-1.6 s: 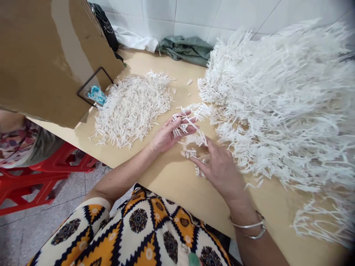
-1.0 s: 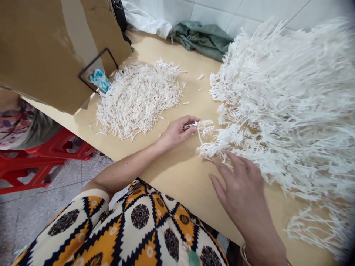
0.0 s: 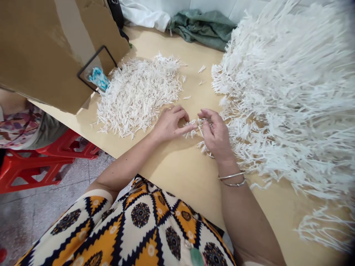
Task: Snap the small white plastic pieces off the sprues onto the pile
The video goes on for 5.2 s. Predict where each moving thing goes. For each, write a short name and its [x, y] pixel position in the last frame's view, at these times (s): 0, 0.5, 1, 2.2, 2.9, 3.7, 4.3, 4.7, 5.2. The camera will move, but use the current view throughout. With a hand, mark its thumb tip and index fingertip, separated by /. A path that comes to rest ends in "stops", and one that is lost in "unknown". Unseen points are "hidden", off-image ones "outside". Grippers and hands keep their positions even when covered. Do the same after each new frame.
white branched plastic sprue: [199, 131] [197, 128] [202, 126] [198, 128] [200, 126] [198, 123] [201, 126] [205, 123] [204, 125]
left hand: [197, 126]/[188, 122] [196, 122]/[191, 117] [195, 118]/[191, 114] [184, 115]/[183, 117] [191, 118]/[197, 114] [187, 113]/[189, 115] [177, 101]/[176, 103] [175, 102]/[171, 88] [196, 111]/[194, 113]
right hand: [204, 122]/[201, 110] [197, 122]/[197, 119] [204, 118]/[207, 115] [200, 120]/[202, 119] [203, 117]/[204, 117] [200, 117]/[202, 116] [199, 121]/[201, 123] [203, 118]/[199, 114] [203, 118]/[204, 127]

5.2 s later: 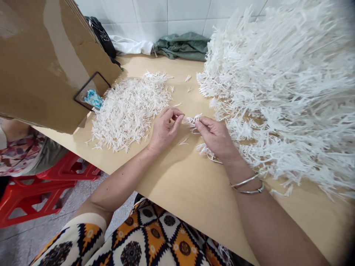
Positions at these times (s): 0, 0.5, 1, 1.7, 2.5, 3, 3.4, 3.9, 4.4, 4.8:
white branched plastic sprue: [197, 129] [197, 128] [195, 131] [189, 131] [190, 132] [189, 130] [190, 134] [196, 130] [193, 130] [194, 135]
left hand: [185, 115]/[185, 118] [188, 118]/[190, 118] [195, 125]/[196, 120] [191, 124]/[188, 125] [187, 121]/[184, 117] [185, 122]/[184, 124] [167, 110]/[166, 106] [186, 122]/[187, 123] [183, 122]/[182, 125] [171, 113]/[171, 116]
right hand: [194, 122]/[198, 131] [195, 121]/[202, 132] [194, 125]/[198, 135] [191, 129]/[199, 137] [191, 129]/[196, 137] [191, 130]/[197, 137] [192, 131]/[201, 138] [196, 124]/[204, 135] [193, 128]/[201, 136] [193, 130]/[203, 138]

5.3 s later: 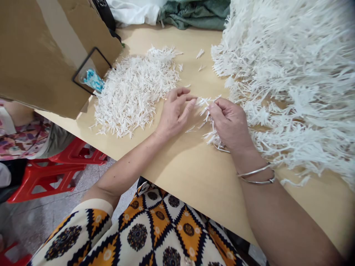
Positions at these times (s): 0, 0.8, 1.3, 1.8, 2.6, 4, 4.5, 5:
white branched plastic sprue: [207, 115] [202, 116] [208, 118] [205, 116] [211, 119] [212, 120] [227, 121] [223, 120]
left hand: [194, 101]/[194, 99] [190, 100]/[188, 108] [181, 92]/[178, 90] [197, 106]/[191, 115] [182, 90]/[174, 100] [175, 91]/[170, 95] [216, 149]/[208, 147] [190, 109]/[189, 106]
right hand: [208, 104]/[217, 118] [199, 111]/[212, 121] [205, 101]/[208, 113] [200, 105]/[207, 114] [207, 102]/[209, 111] [210, 98]/[211, 109] [234, 91]/[235, 101] [226, 90]/[228, 102]

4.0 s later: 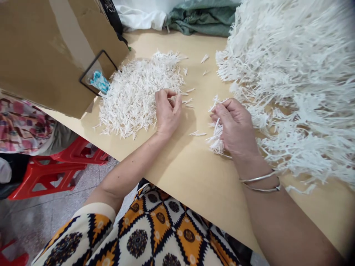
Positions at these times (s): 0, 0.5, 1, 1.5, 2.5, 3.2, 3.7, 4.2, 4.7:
white branched plastic sprue: [216, 124] [232, 125] [227, 124] [225, 125] [213, 126] [207, 120] [207, 119] [207, 123] [211, 120]
left hand: [179, 94]/[174, 98] [220, 153]/[211, 151] [193, 112]/[193, 109] [207, 119]/[205, 117] [207, 99]/[209, 104] [210, 106]/[205, 104] [201, 103]/[201, 104] [183, 89]/[183, 73] [212, 107]/[213, 103]
right hand: [215, 102]/[215, 113] [238, 96]/[239, 106] [231, 95]/[232, 107] [229, 94]/[228, 107] [213, 116]/[218, 102] [208, 109]/[209, 107] [209, 109]/[210, 111] [209, 111]/[208, 109] [212, 105]/[221, 102]

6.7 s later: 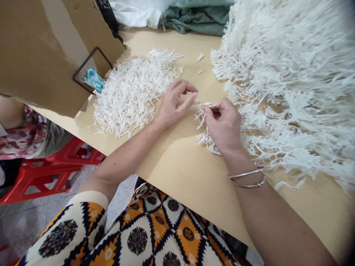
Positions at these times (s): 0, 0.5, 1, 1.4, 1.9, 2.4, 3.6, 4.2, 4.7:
white branched plastic sprue: [205, 120] [199, 127] [208, 118] [205, 117] [215, 112] [213, 112] [205, 118] [203, 120] [212, 120]
left hand: [199, 95]/[196, 93] [182, 84]/[179, 90] [202, 96]/[200, 92] [197, 98]/[196, 102] [182, 89]/[184, 81] [200, 104]/[201, 91] [198, 96]/[196, 102] [194, 98]/[195, 102] [177, 86]/[179, 91]
right hand: [205, 109]/[210, 111] [201, 116]/[202, 117] [209, 105]/[214, 108] [204, 109]/[207, 111] [221, 103]/[222, 105] [220, 102]/[223, 104] [202, 106]/[207, 112] [196, 108]/[203, 112] [210, 106]/[215, 109]

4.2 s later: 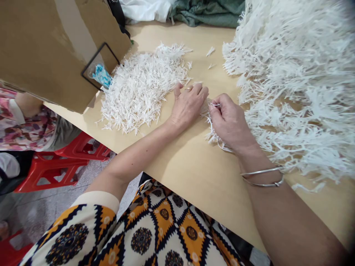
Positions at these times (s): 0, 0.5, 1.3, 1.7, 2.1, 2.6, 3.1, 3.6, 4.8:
white branched plastic sprue: [211, 117] [221, 117] [219, 117] [220, 117] [222, 114] [217, 117] [218, 116] [222, 114] [222, 113]
left hand: [202, 94]/[203, 99] [185, 81]/[187, 87] [204, 95]/[203, 101] [192, 85]/[191, 90] [207, 88]/[206, 91] [205, 97]/[203, 103] [186, 81]/[186, 70] [216, 95]/[212, 102] [212, 99]/[207, 106]
right hand: [205, 104]/[212, 109] [220, 102]/[225, 105] [217, 101]/[221, 105] [222, 99]/[224, 103] [224, 96]/[228, 100] [213, 100]/[220, 104] [221, 99]/[226, 102] [223, 95]/[229, 102] [225, 95]/[231, 99]

